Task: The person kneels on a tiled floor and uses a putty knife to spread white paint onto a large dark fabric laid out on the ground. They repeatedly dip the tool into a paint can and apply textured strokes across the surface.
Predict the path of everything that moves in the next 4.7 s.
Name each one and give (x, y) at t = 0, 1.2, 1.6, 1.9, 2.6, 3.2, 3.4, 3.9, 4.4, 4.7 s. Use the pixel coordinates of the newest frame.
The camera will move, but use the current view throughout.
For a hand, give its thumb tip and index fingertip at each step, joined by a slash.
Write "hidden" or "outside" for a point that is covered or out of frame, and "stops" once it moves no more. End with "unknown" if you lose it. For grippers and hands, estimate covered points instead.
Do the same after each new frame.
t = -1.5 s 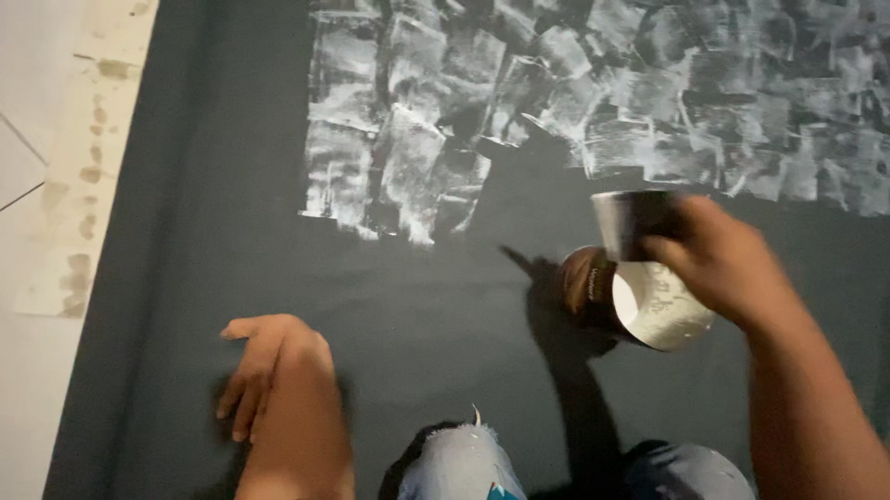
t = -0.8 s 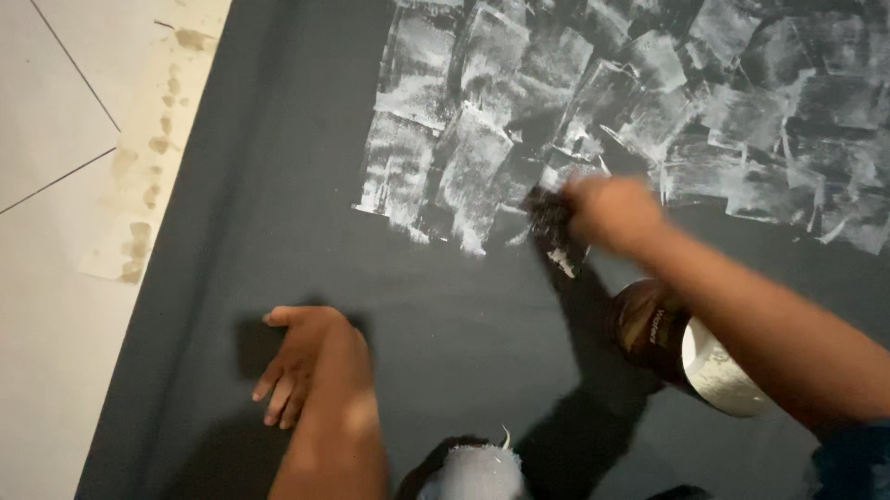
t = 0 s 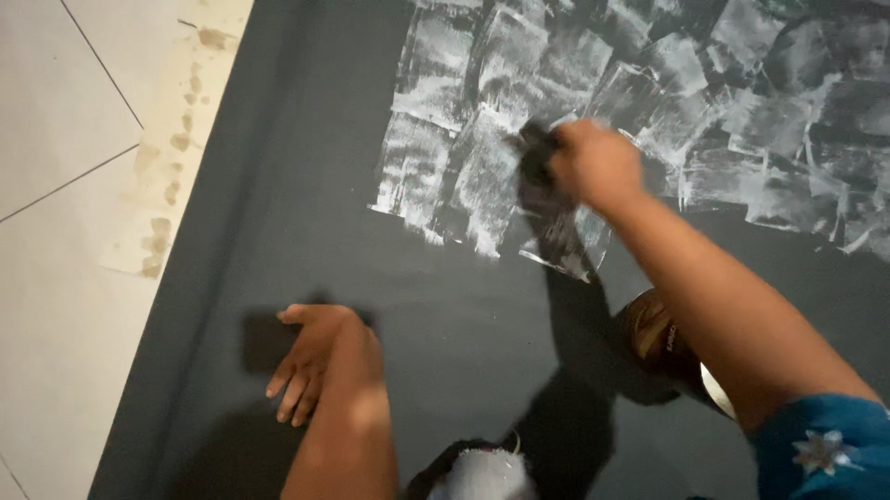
black putty knife: (540, 142) (776, 388) (789, 388) (827, 410) outside outside (864, 400) (871, 361) (660, 168) (610, 281)
brown paint can: (677, 350) (677, 350) (703, 309) (763, 328) outside outside stops
left hand: (280, 320)/(267, 399) (596, 319)/(545, 287) (666, 316)/(640, 289) (704, 334)/(700, 309) (884, 435)/(861, 388) (664, 306)/(616, 295) (508, 284)/(445, 297) (454, 281)/(410, 331) (458, 284)/(413, 341) (455, 285)/(412, 341)
right hand: (562, 159)/(561, 146) (774, 399)/(753, 399) (784, 402)/(762, 409) (808, 426)/(789, 425) outside outside (879, 424)/(887, 422) outside (682, 178)/(685, 167) (644, 287)/(641, 271)

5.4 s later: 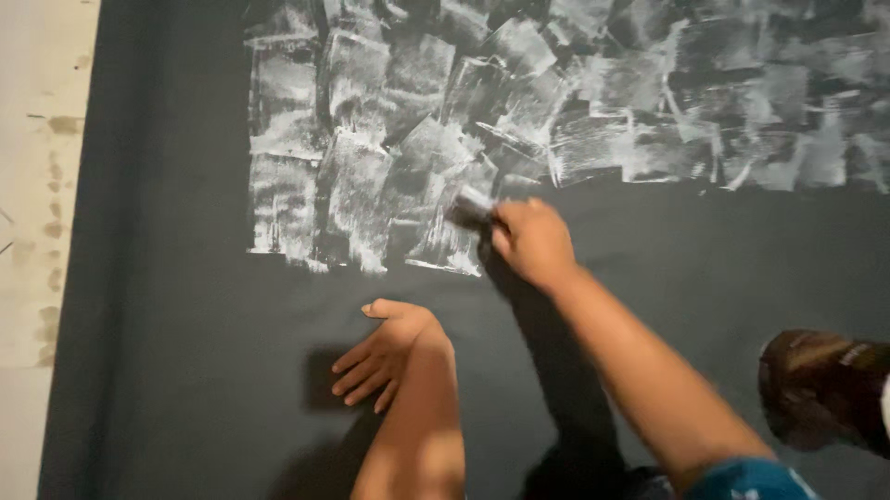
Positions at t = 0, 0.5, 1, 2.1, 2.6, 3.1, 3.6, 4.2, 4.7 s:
black putty knife: (473, 210) outside (807, 371) (570, 197) (610, 241) (772, 276) outside outside (585, 268)
left hand: (364, 310)/(330, 371) (362, 295)/(328, 357) (408, 301)/(367, 345) (427, 304)/(381, 356) (427, 304)/(381, 355) (423, 304)/(380, 352) (416, 304)/(372, 354) (422, 303)/(377, 352) (422, 303)/(379, 353)
right hand: (500, 228)/(500, 213) outside (798, 388)/(826, 382) (567, 226)/(570, 209) (618, 268)/(627, 254) (785, 304)/(799, 299) outside outside (605, 276)/(616, 271)

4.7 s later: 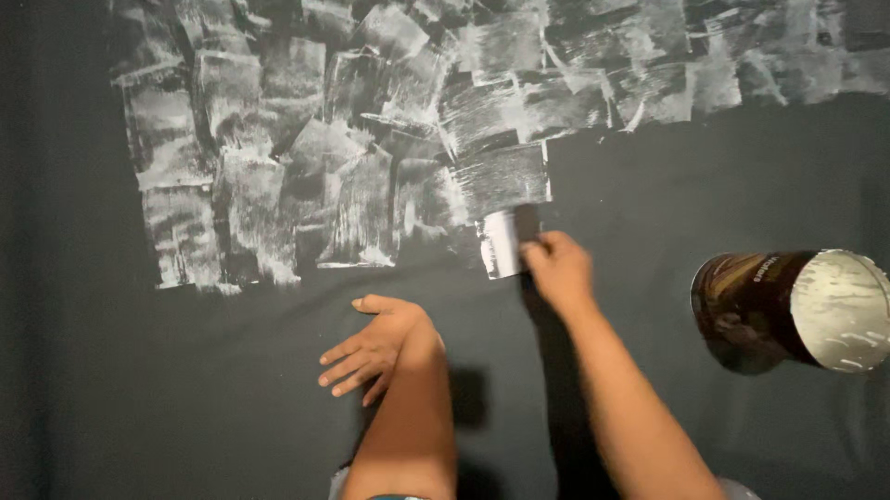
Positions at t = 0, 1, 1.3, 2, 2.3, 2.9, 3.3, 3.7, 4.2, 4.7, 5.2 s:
black putty knife: (510, 239) (445, 253) (704, 221) (858, 301) (750, 205) (629, 148) (660, 161) (562, 224) (604, 161) (621, 134) (442, 265)
right hand: (529, 243)/(541, 235) (470, 263)/(478, 252) (719, 239)/(738, 231) (854, 326)/outside (759, 216)/(792, 203) (634, 166)/(640, 154) (668, 171)/(679, 162) (575, 250)/(581, 238) (606, 179)/(614, 169) (617, 148)/(623, 137) (456, 275)/(445, 263)

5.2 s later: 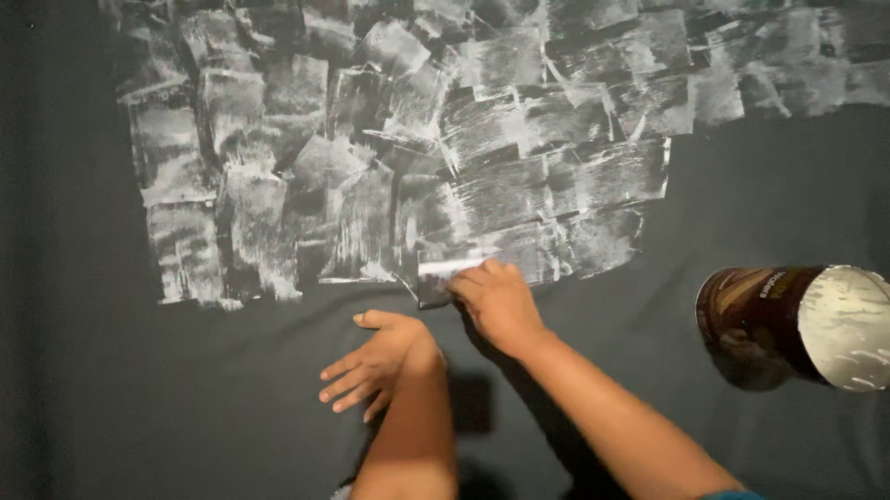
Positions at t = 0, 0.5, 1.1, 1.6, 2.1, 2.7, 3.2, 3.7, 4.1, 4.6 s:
black putty knife: (446, 281) (498, 245) (633, 171) (703, 205) (712, 217) (703, 220) (678, 206) (800, 212) (849, 261) outside
brown paint can: (798, 325) (798, 325) (798, 325) (798, 325) (798, 325) (798, 325) (798, 325) (798, 325) (798, 325) outside
left hand: (358, 317)/(320, 378) (351, 320)/(316, 380) (341, 327)/(303, 385) (337, 350)/(304, 408) (338, 365)/(309, 422) (336, 360)/(308, 418) (477, 360)/(460, 413) (475, 355)/(457, 406) (475, 349)/(457, 401) (483, 326)/(456, 380)
right hand: (461, 291)/(449, 279) (516, 255)/(524, 247) (661, 182)/(664, 164) (708, 203)/(708, 170) (723, 211)/(723, 196) (718, 213)/(719, 204) (693, 196)/(702, 180) (828, 233)/(810, 216) (831, 335)/(853, 271) outside

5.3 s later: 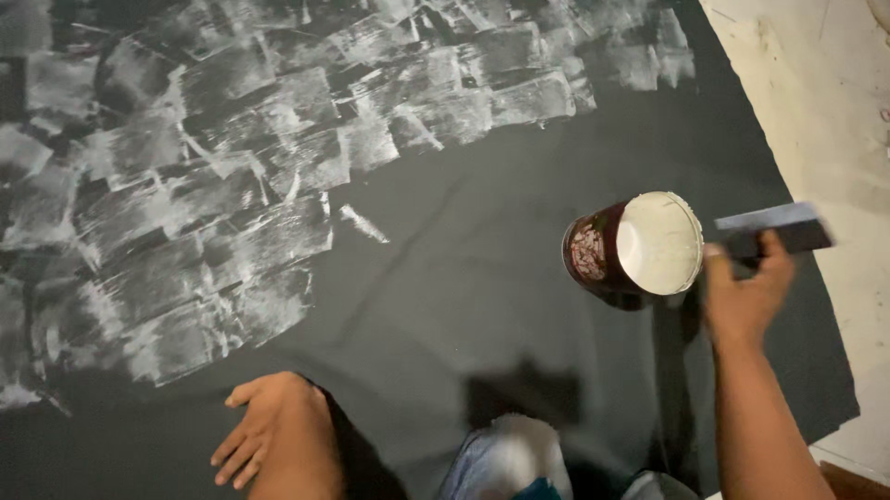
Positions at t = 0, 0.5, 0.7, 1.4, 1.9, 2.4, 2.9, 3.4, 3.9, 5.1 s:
black putty knife: (773, 231) (642, 246) (672, 235) (440, 191) (375, 184) (379, 253) (654, 244) (674, 233) (432, 245) (504, 234)
right hand: (721, 251)/(766, 236) (633, 250)/(651, 235) (676, 256)/(702, 243) (452, 196)/(464, 186) (396, 197)/(403, 182) (396, 271)/(400, 254) (658, 260)/(680, 246) (666, 260)/(699, 245) (439, 252)/(454, 239) (512, 241)/(528, 228)

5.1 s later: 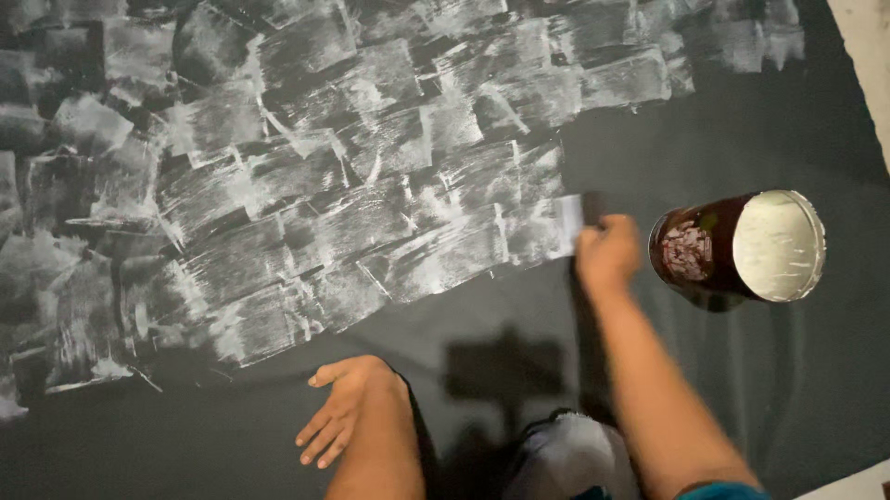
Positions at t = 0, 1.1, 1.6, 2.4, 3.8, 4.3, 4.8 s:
black putty knife: (578, 222) (853, 210) outside (818, 152) (888, 123) (812, 197) (870, 163)
brown paint can: (738, 247) (754, 245) (882, 207) outside stops
left hand: (312, 384)/(297, 446) (434, 319)/(404, 354) (454, 321)/(428, 364) (477, 335)/(446, 374) (449, 310)/(421, 358) (436, 352)/(437, 409) (459, 349)/(468, 414)
right hand: (589, 230)/(606, 217) (802, 255)/(862, 215) outside (789, 204)/(811, 187) outside (820, 207)/(838, 197) (878, 171)/outside

